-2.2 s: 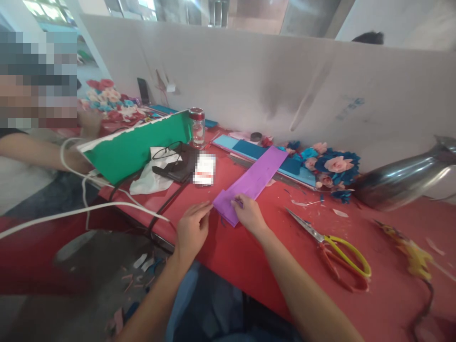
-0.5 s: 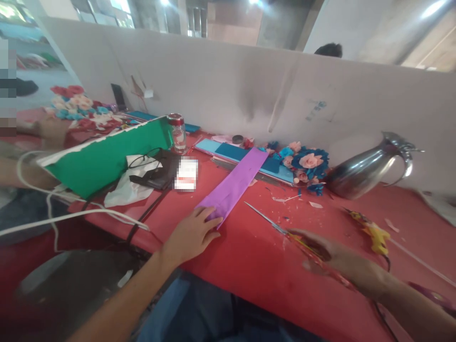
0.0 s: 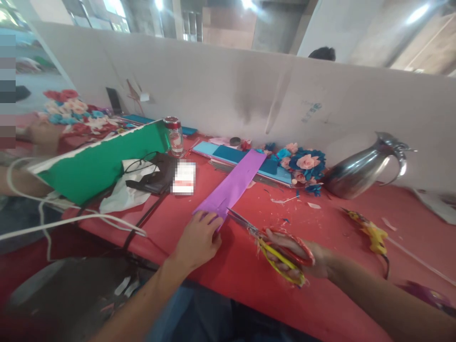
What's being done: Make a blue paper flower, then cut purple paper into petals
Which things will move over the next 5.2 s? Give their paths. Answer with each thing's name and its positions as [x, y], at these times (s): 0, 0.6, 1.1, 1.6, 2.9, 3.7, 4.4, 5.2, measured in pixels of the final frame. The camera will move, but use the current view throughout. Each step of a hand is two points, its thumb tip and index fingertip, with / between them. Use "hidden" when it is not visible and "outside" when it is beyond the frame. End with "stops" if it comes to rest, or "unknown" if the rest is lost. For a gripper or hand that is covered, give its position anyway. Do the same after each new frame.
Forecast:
yellow and red scissors: [269, 243] [282, 249] [257, 228] [256, 230] [247, 225] [273, 231] [293, 236] [324, 228]
long purple paper strip: [234, 185] [235, 184] [235, 184] [234, 184] [234, 184] [233, 185] [241, 183] [242, 180]
left hand: [216, 233]/[224, 224] [216, 222]/[223, 214] [215, 223]/[222, 212] [213, 224]/[222, 214] [213, 224]/[222, 213] [212, 225]/[223, 215] [224, 230]/[225, 224] [217, 193]/[216, 188]
right hand: [265, 232]/[274, 255] [275, 236]/[277, 257] [253, 216]/[251, 235] [251, 220]/[251, 240] [239, 212]/[245, 237] unknown

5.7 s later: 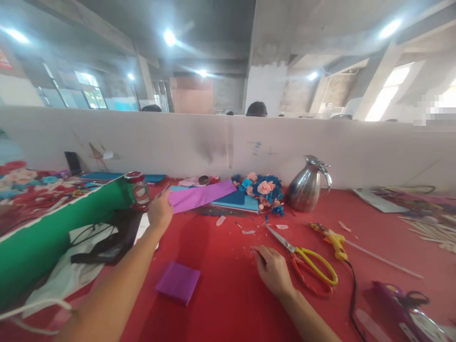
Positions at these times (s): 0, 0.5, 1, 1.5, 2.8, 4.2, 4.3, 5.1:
long purple paper strip: [202, 196] [197, 208] stops
small folded purple paper piece: [178, 282] [178, 282] [192, 293] [235, 246] [237, 242] [243, 238] [244, 235] [246, 241]
left hand: [168, 202]/[171, 191] [166, 262]/[166, 248] [186, 282]/[185, 273] [211, 233]/[210, 225] [236, 246]/[235, 242] [233, 238]/[228, 221] [236, 238]/[233, 224] [236, 241]/[240, 241]
right hand: [256, 253]/[250, 253] [249, 269]/[243, 266] [234, 268]/[231, 255] [240, 243]/[240, 240] [245, 246]/[238, 236] [249, 242]/[249, 237] [250, 239]/[252, 237] [242, 250]/[243, 248]

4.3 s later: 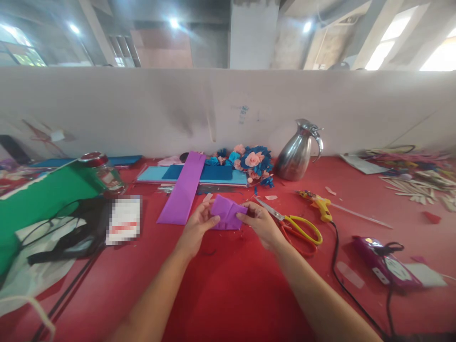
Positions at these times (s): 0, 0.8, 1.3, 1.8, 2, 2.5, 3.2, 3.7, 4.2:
small folded purple paper piece: [228, 213] [228, 221] [231, 226] [229, 216] [227, 216] stops
left hand: [221, 216]/[217, 201] [220, 220]/[225, 218] [225, 223]/[232, 222] [231, 225]/[234, 211] [228, 221]/[231, 209] stops
right hand: [236, 215]/[238, 212] [226, 229]/[228, 226] [225, 231]/[226, 228] [232, 223]/[226, 218] [233, 223]/[228, 215] [230, 224]/[225, 219] [232, 222]/[235, 217] [233, 221]/[234, 222] [232, 221]/[233, 221]

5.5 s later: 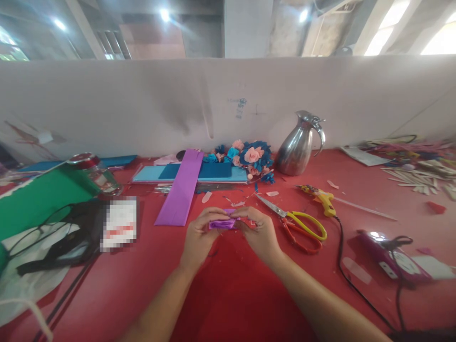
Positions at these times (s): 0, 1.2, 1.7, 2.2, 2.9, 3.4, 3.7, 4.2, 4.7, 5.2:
yellow and red scissors: [289, 216] [289, 216] [289, 216] [289, 216] [289, 216] [289, 216] [290, 219] [270, 214] [240, 222] [245, 222]
small folded purple paper piece: [222, 223] [217, 216] [217, 216] [221, 215] [222, 220] [211, 211] [208, 212] [209, 202] [200, 195] [212, 197]
left hand: [228, 225]/[228, 218] [219, 213]/[218, 212] [219, 213]/[217, 212] [229, 221]/[228, 210] [230, 224]/[228, 215] [217, 212]/[215, 209] [210, 211]/[206, 209] [212, 202]/[207, 202] [203, 194]/[197, 195] [216, 198]/[211, 194]
right hand: [234, 220]/[230, 218] [229, 223]/[226, 222] [230, 223]/[227, 219] [230, 221]/[232, 222] [233, 220]/[230, 222] [253, 213]/[249, 209] [309, 235]/[293, 221] [271, 233]/[265, 205] [232, 246]/[235, 211] [236, 237]/[239, 209]

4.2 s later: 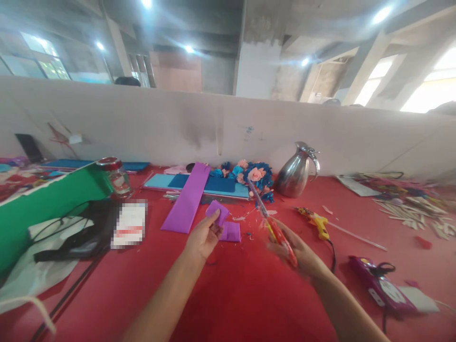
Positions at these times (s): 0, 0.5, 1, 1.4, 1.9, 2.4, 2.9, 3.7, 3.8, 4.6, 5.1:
yellow and red scissors: [271, 226] [245, 231] [249, 231] [249, 230] [248, 235] [251, 230] [250, 232] [250, 235] [250, 235] [257, 223] [274, 212]
small folded purple paper piece: [217, 212] [211, 204] [220, 207] [222, 208] [221, 208] [223, 207] [223, 207] [222, 209] [222, 209] [229, 215] [240, 222]
left hand: [219, 212]/[215, 212] [213, 204]/[209, 204] [225, 208]/[221, 205] [224, 208]/[222, 205] [225, 208]/[220, 208] [226, 210]/[219, 208] [229, 209]/[226, 206] [227, 209]/[224, 208] [226, 209]/[223, 208] [238, 216]/[234, 214] [249, 227]/[245, 225]
right hand: [270, 245]/[266, 220] [235, 253]/[239, 222] [239, 246]/[243, 221] [240, 244]/[241, 225] [247, 246]/[241, 232] [245, 239]/[244, 224] [245, 243]/[244, 230] [242, 239]/[245, 239] [243, 239]/[244, 239] [248, 230]/[252, 229] [251, 232]/[257, 213]

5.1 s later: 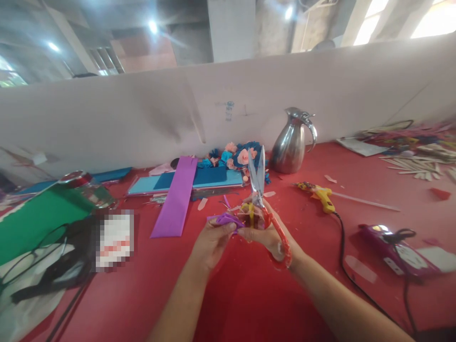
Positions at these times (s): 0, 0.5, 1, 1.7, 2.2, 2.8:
yellow and red scissors: [260, 205] [263, 207] [264, 207] [257, 213] [256, 212] [250, 213]
small folded purple paper piece: [227, 220] [232, 220] [232, 222] [232, 222] [235, 225] [206, 209]
left hand: [237, 225]/[234, 222] [237, 223]/[234, 217] [234, 222]/[231, 218] [237, 223]/[237, 220] [242, 231]/[243, 223] [207, 207]/[205, 208]
right hand: [239, 231]/[246, 205] [240, 225]/[249, 205] [243, 226]/[250, 205] [240, 229]/[244, 208] [240, 229]/[244, 210] [240, 219]/[237, 212]

